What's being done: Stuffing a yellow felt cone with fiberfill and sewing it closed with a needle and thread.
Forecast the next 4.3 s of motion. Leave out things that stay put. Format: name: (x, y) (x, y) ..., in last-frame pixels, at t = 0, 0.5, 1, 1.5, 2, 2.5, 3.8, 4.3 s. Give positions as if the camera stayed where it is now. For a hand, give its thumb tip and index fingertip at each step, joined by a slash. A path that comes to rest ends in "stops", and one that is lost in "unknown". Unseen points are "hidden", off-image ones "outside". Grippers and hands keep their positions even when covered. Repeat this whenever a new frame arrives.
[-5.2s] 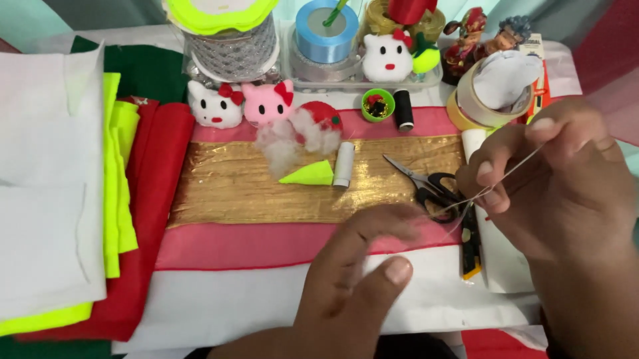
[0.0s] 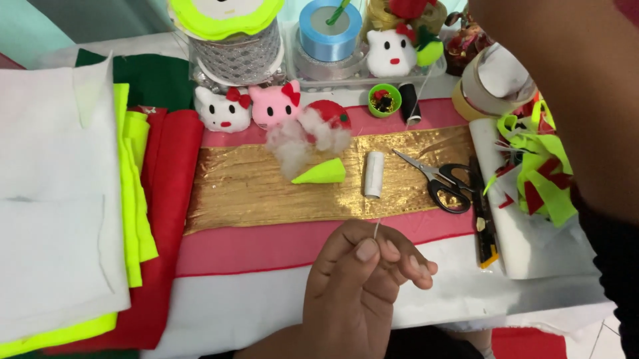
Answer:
black-handled scissors: (436, 179) (436, 179) (436, 179) (430, 180) (504, 210) (479, 219) (481, 227) (428, 189)
length of white sewing thread: (377, 227) (385, 215) (382, 213) (370, 187) (376, 187) (385, 185) (386, 186) (390, 189)
left hand: (375, 248)/(391, 259) (385, 250)/(398, 261) (380, 250)/(394, 261) (369, 210)/(380, 215) (369, 201)/(384, 204) (384, 200)/(398, 201) (389, 200)/(402, 201) (392, 208)/(406, 213)

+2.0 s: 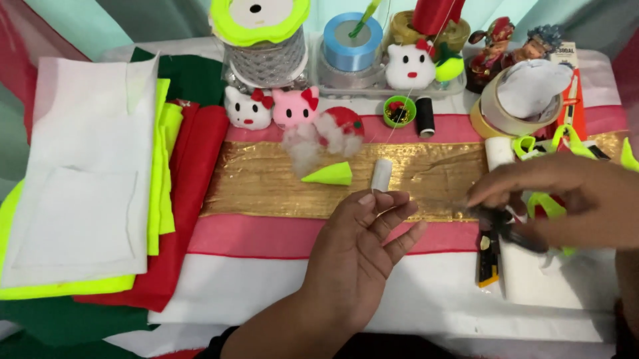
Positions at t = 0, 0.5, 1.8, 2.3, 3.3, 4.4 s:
black-handled scissors: (496, 219) (473, 227) (481, 239) (435, 197) (425, 196) (425, 196)
length of white sewing thread: (377, 185) (387, 186) (390, 188) (392, 190) (413, 210) (419, 231)
left hand: (370, 199)/(383, 203) (385, 200)/(398, 203) (391, 202)/(403, 203) (392, 209)/(405, 215) (417, 231)/(427, 249) (427, 223)/(439, 227)
right hand: (516, 226)/(466, 200) (499, 242)/(453, 212) (507, 243)/(461, 225) (446, 215)/(446, 194) (453, 237)/(427, 221) (447, 271)/(429, 257)

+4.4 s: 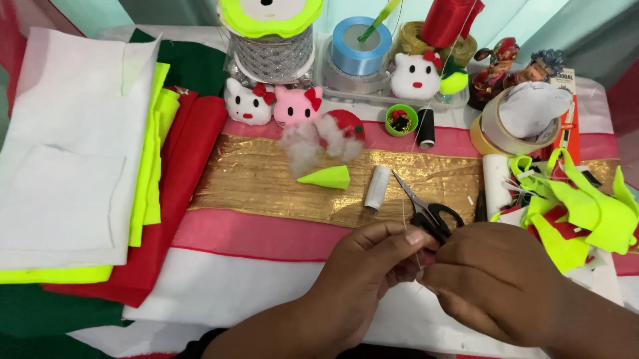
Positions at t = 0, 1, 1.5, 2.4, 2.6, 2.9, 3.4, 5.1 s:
length of white sewing thread: (411, 244) (424, 231) (431, 235) (429, 231) (431, 235) (424, 242) (414, 242) (425, 214)
left hand: (420, 237)/(431, 242) (419, 243)/(426, 243) (425, 250)/(433, 251) (416, 240)/(425, 246) (418, 244)/(426, 249) (414, 239)/(424, 243) (401, 232)/(408, 233) (414, 253)/(413, 256)
right hand: (438, 288)/(421, 272) (440, 231)/(431, 235) (442, 239)/(442, 228) (439, 245)/(435, 222) (437, 244)/(428, 227) (443, 258)/(432, 245) (448, 257)/(435, 248) (502, 52)/(513, 35)

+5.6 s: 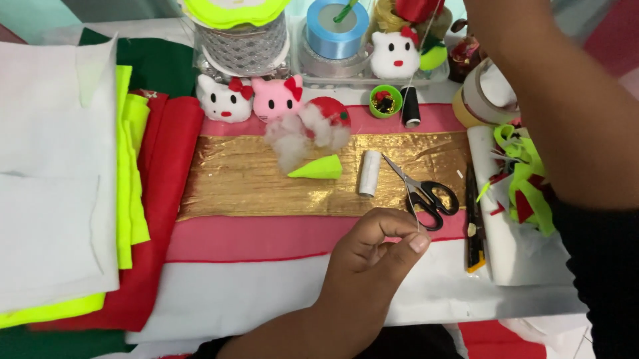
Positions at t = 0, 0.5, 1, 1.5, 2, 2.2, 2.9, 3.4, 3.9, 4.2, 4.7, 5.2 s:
length of white sewing thread: (412, 204) (404, 204) (413, 215) (401, 213) (414, 223) (423, 237) (419, 243) (406, 233) (411, 224) (413, 220) (417, 234) (415, 237)
left hand: (421, 240)/(420, 240) (405, 233)/(407, 234) (393, 219)/(394, 226) (393, 215)/(398, 212) (412, 234)/(410, 240) (413, 241)/(418, 243) (407, 243)/(397, 257) (390, 227)/(385, 234) (402, 233)/(398, 239) (392, 229)/(388, 232) (409, 238)/(405, 244) (415, 244)/(411, 246)

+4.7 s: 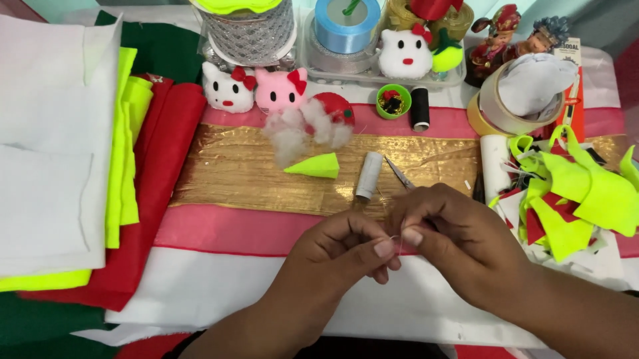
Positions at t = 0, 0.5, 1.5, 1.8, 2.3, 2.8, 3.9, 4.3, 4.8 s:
length of white sewing thread: (397, 240) (397, 244) (389, 238) (391, 241) (397, 250) (403, 251) (385, 238) (381, 239) (384, 247)
left hand: (388, 244)/(384, 250) (394, 251)/(390, 253) (392, 254)/(390, 257) (386, 248)/(386, 246) (384, 242)/(382, 250) (388, 252)/(404, 244) (368, 246)/(377, 244) (400, 262)/(389, 222) (399, 255)/(393, 247)
right hand: (409, 234)/(405, 234) (409, 234)/(407, 233) (415, 253)/(396, 234) (409, 249)/(390, 232) (412, 251)/(407, 257) (412, 244)/(407, 243) (402, 234)/(390, 233) (410, 238)/(401, 230) (407, 246)/(395, 232)

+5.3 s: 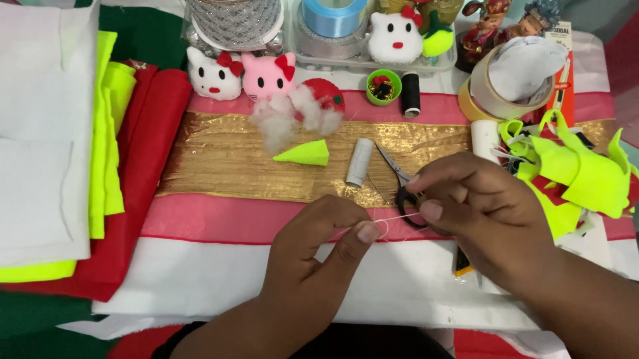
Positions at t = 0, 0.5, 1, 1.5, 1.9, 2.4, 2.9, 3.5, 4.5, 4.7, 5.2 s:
length of white sewing thread: (389, 220) (394, 206) (386, 202) (352, 209) (377, 217) (412, 207) (394, 209) (376, 218) (382, 218) (381, 217) (377, 212)
left hand: (371, 226)/(367, 243) (351, 214)/(365, 214) (329, 204)/(350, 204) (299, 198)/(314, 189) (354, 220)/(346, 184) (378, 231)/(378, 209) (385, 242)/(387, 236) (373, 231)/(381, 227) (379, 229)/(380, 220) (377, 228)/(381, 218) (375, 225)/(378, 216)
right hand: (426, 207)/(418, 187) (448, 201)/(456, 189) (453, 201)/(457, 189) (396, 219)/(377, 220) (418, 204)/(398, 198) (471, 189)/(450, 188) (429, 193)/(429, 164) (396, 234)/(382, 210) (401, 237)/(397, 235) (398, 236)/(393, 231) (392, 224)/(392, 207)

